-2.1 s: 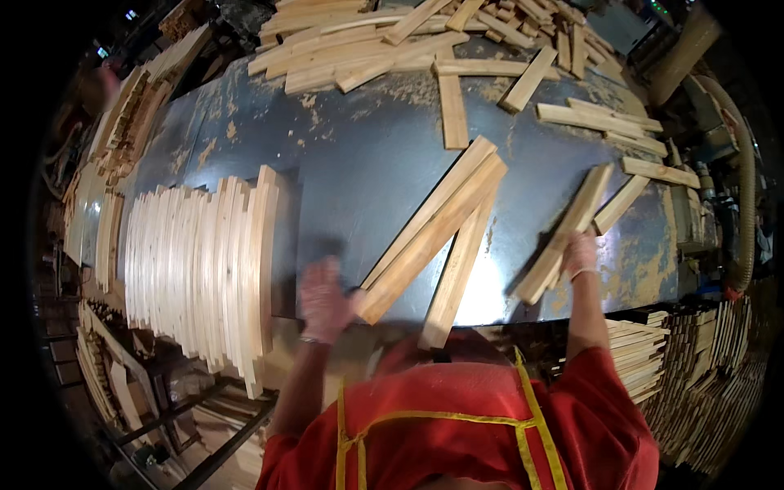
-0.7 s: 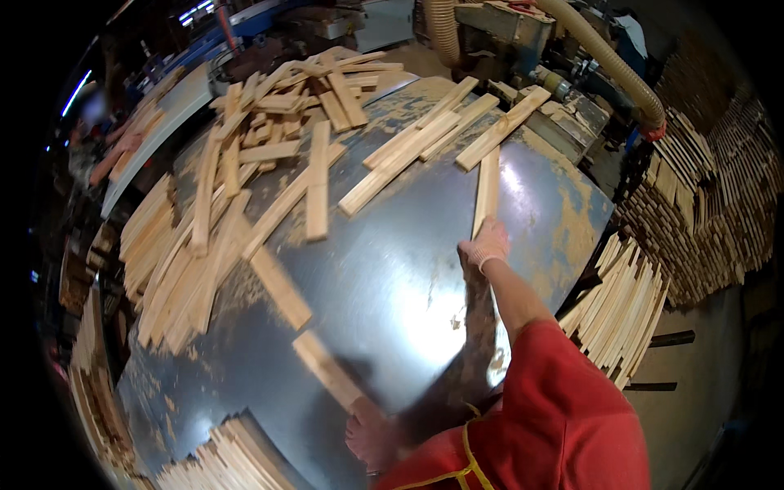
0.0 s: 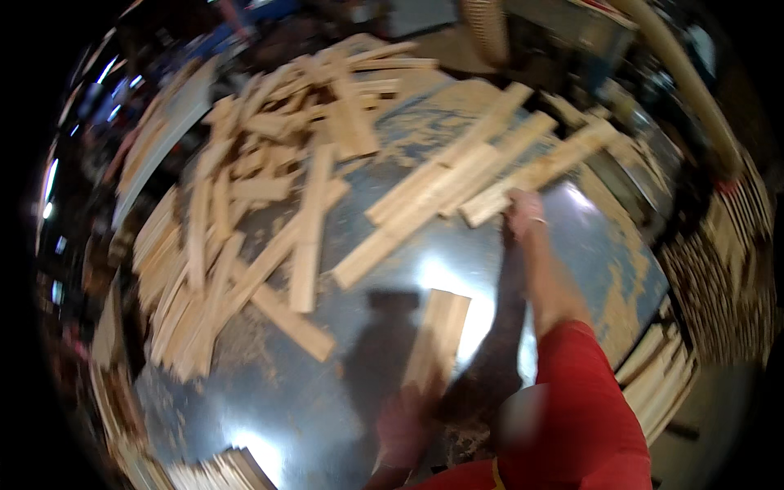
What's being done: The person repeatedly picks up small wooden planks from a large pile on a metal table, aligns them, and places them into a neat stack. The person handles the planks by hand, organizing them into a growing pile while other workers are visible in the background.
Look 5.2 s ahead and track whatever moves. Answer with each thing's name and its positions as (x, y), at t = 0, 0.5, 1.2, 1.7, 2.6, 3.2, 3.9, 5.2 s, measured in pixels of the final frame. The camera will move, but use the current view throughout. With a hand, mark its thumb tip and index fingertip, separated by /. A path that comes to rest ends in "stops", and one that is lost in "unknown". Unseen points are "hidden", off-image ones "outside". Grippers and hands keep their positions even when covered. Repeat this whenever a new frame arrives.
pale wooden plank: (425, 344) (409, 390) outside hidden hidden hidden hidden hidden
broad tan wooden plank: (432, 345) (415, 385) outside hidden hidden hidden hidden hidden
pale wooden plank: (440, 347) (421, 382) outside hidden hidden hidden hidden hidden
pale wooden plank: (445, 347) (420, 383) outside hidden hidden hidden hidden hidden
pale wooden plank: (453, 343) (397, 403) outside hidden hidden hidden hidden hidden
wooden plank with dark grain: (539, 171) (421, 323) (361, 394) (244, 111) hidden hidden hidden hidden
long pale wooden plank: (416, 214) (416, 214) (416, 214) (405, 224) (428, 192) (426, 336) (334, 480) hidden
pale wooden plank: (451, 153) (451, 153) (451, 153) (451, 153) (482, 126) (522, 302) (386, 426) (441, 332)
pale wooden plank: (500, 162) (500, 162) (500, 162) (500, 162) (496, 175) (526, 337) (468, 464) (534, 358)
pale wooden plank: (311, 227) (311, 227) (311, 227) (311, 227) (408, 161) (415, 319) (305, 423) hidden
long pale wooden plank: (282, 247) (282, 247) (282, 247) (282, 247) (299, 231) (283, 362) (288, 473) hidden
left hand: (436, 419)/(409, 387) (414, 452)/(391, 424) outside (323, 428)/(292, 411) (259, 297)/(243, 265) (312, 443)/(315, 420) outside (332, 460)/(300, 448)
right hand: (506, 194)/(507, 193) (441, 380)/(431, 354) (377, 449)/(374, 429) (425, 193)/(439, 169) (479, 155)/(458, 132) (505, 331)/(483, 284) (301, 470)/(306, 444) (524, 357)/(514, 321)

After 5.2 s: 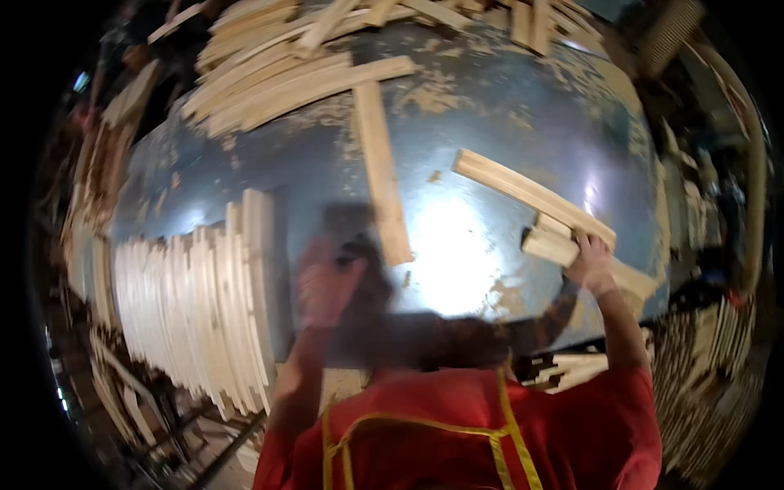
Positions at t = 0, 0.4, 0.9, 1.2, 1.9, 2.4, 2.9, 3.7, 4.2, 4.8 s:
pale wooden plank: (535, 196) (521, 192) stops
pale wooden plank: (588, 263) (562, 246) (305, 319) (264, 377) hidden hidden (255, 359) hidden hidden hidden
tan wooden plank: (382, 171) (333, 213) (272, 321) hidden hidden hidden hidden hidden hidden hidden
long pale wooden plank: (325, 88) (325, 88) (325, 88) (325, 88) (325, 88) (325, 88) (325, 88) (325, 88) (325, 88) (308, 217)
pale wooden plank: hidden hidden hidden hidden hidden hidden (225, 325) (216, 264) (237, 313) (246, 312)
bundle of aligned wooden planks: hidden hidden hidden hidden hidden hidden (274, 319) (252, 309) (245, 307) (245, 307)
left hand: (351, 270)/(321, 243) (326, 263)/(339, 235) (294, 368)/(293, 355) (257, 408)/(277, 411) (254, 366)/(264, 364) (258, 381)/(263, 373) (247, 395)/(257, 379) (222, 382)/(216, 358) (240, 401)/(228, 408) (246, 402)/(259, 395)
right hand: (569, 266)/(579, 231) (547, 236)/(547, 208) (306, 237)/(322, 232) (274, 282)/(283, 282) (256, 291)/(270, 283) (280, 287)/(289, 282) (281, 299)/(296, 292) (249, 325)/(256, 302) (388, 82)/(393, 53) (336, 245)/(345, 236)

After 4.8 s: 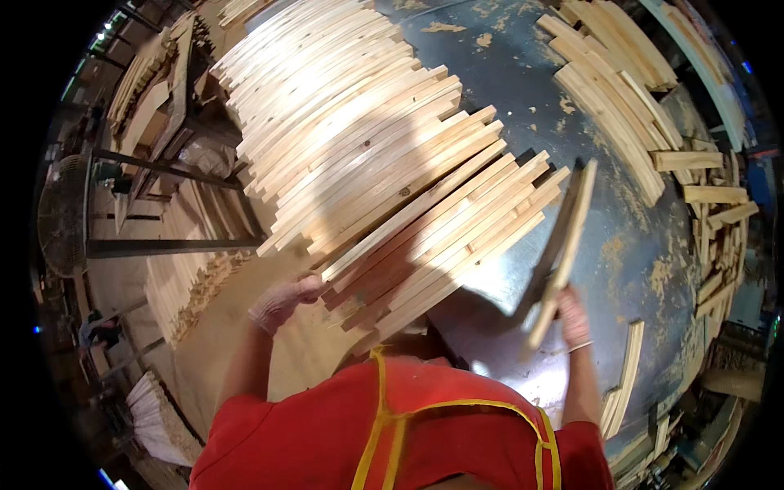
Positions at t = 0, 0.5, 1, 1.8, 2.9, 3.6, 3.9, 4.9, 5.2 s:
pale wooden plank: (632, 367) (632, 367) (632, 367) (638, 369) (542, 290) hidden hidden hidden hidden
long pale wooden plank: (566, 251) (651, 293) stops
pale wooden plank: (414, 211) (439, 180) (321, 92) stops
bundle of aligned wooden planks: (447, 245) (447, 245) (447, 245) (447, 245) (473, 259) (520, 244) (651, 163) (449, 241) (449, 223)
orange-brown wooden plank: hidden hidden hidden hidden hidden hidden hidden (439, 203) (433, 187)
left hand: (320, 279)/(328, 278) (349, 282)/(343, 233) (372, 157)/(370, 122) (493, 315)/(510, 293) (361, 318)/(358, 302) (482, 212)/(465, 186) (553, 169)/(514, 52) (366, 248)/(378, 223) (422, 310)/(429, 267)
right hand: (556, 290)/(552, 282) (436, 282)/(439, 262) (548, 334)/(556, 327) (620, 379)/(639, 365) (535, 272)/(531, 261) (563, 258)/(563, 248) (683, 284)/(692, 263) (464, 291)/(500, 289) (448, 296)/(462, 288)

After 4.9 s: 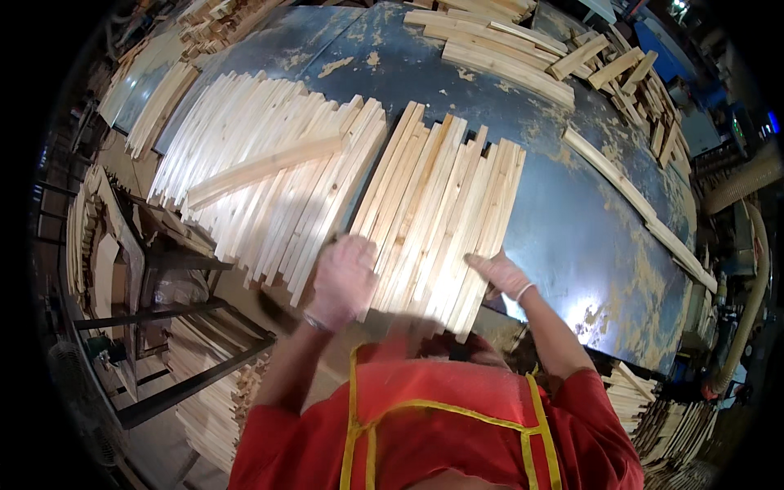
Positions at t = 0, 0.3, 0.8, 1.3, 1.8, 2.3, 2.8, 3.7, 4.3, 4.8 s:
long pale wooden plank: (610, 171) (610, 171) (610, 171) (610, 171) (610, 171) (610, 171) (610, 171) (610, 171) (565, 138) (678, 123)
bundle of aligned wooden planks: (439, 220) (429, 210) (450, 201) (450, 201) (445, 216) (441, 216) (444, 214) (377, 169) (316, 148) (316, 148)
orange-brown wooden plank: (410, 202) (399, 193) (404, 169) (432, 110) (504, 147) (520, 202) (644, 67) stops
left hand: (374, 269)/(372, 243) (448, 295)/(433, 257) (380, 235)/(367, 219) (433, 116)/(434, 123) (511, 199)/(495, 161) (465, 256)/(455, 238) (468, 275)/(456, 255) (404, 228)/(408, 215) (390, 214)/(391, 182) (452, 184)/(446, 155)
right hand: (471, 257)/(497, 245) (461, 271)/(466, 262) (432, 108)/(426, 104) (466, 211)/(465, 174) (531, 252)/(507, 213) (523, 274)/(511, 254) (618, 142)/(614, 135) (399, 192)/(427, 193) (594, 184)/(599, 165) (655, 173)/(669, 161)

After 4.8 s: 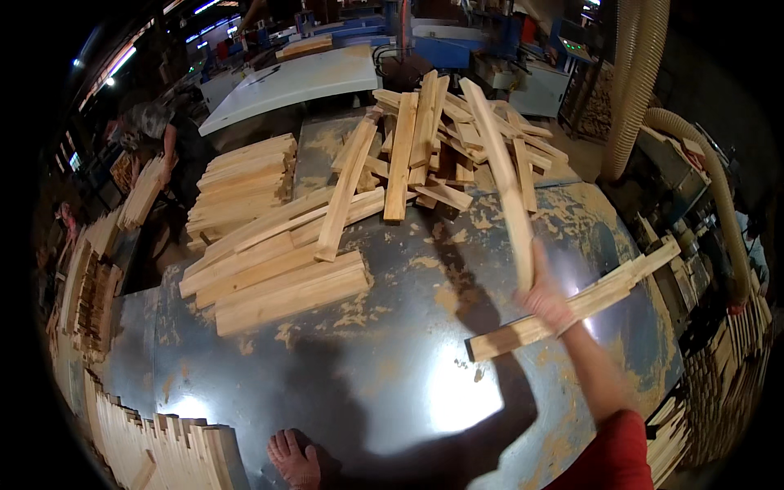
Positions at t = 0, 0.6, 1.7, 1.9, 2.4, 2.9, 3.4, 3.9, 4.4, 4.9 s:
long pale wooden plank: (505, 184) (420, 123) (373, 146) (373, 146) hidden hidden hidden hidden hidden hidden
long pale wooden plank: (344, 187) (344, 187) (344, 187) (344, 187) (390, 320) (397, 473) (384, 436) (340, 444) (304, 474) (246, 481)
long pale wooden plank: hidden hidden (403, 339) (393, 361) (415, 265) (337, 442) (227, 485) outside outside hidden
knotty wooden plank: hidden hidden hidden hidden (418, 344) (418, 344) (419, 423) (360, 470) (323, 487) outside
knotty wooden plank: hidden hidden hidden hidden (439, 351) (439, 351) (451, 409) (370, 479) outside outside
left hand: (311, 453)/(287, 434) (313, 461)/(293, 441) (320, 451)/(296, 432) (319, 448)/(295, 430) (320, 443)/(297, 427) (337, 471)/(322, 444) outside/(227, 488) (373, 486)/(359, 465) outside/(311, 486) outside
right hand: (516, 285)/(529, 239) (459, 152)/(460, 144) (448, 434)/(453, 391) (441, 449)/(442, 415) (456, 347)/(466, 302) outside/(376, 481) (457, 438)/(465, 390) (377, 484)/(370, 460) outside/(342, 477) outside/(296, 486)

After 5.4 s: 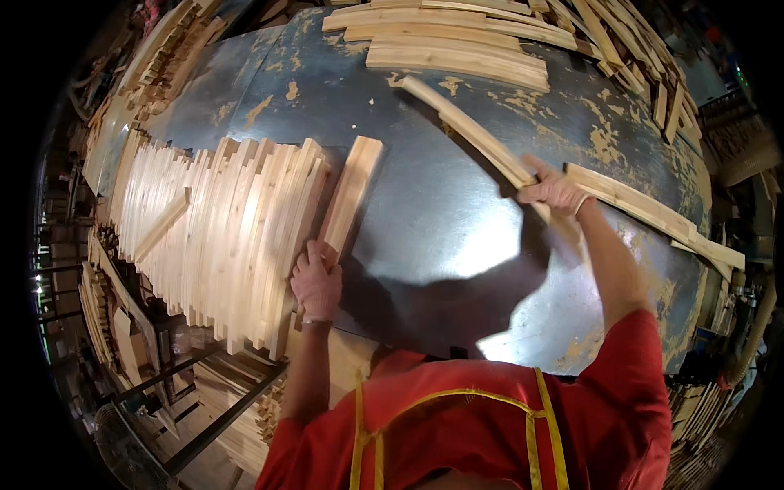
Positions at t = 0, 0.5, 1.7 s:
knotty wooden plank: (343, 214) (298, 257) hidden
knotty wooden plank: (336, 214) (288, 256) hidden
pair of long wooden planks: (490, 153) (395, 237) (391, 262)
pair of pale wooden planks: (631, 202) (631, 202) (504, 234)
left hand: (340, 270)/(315, 246) (395, 270)/(354, 237) (359, 296)/(335, 266)
right hand: (519, 197)/(518, 158) (381, 302)/(381, 287) (496, 218)/(509, 179)

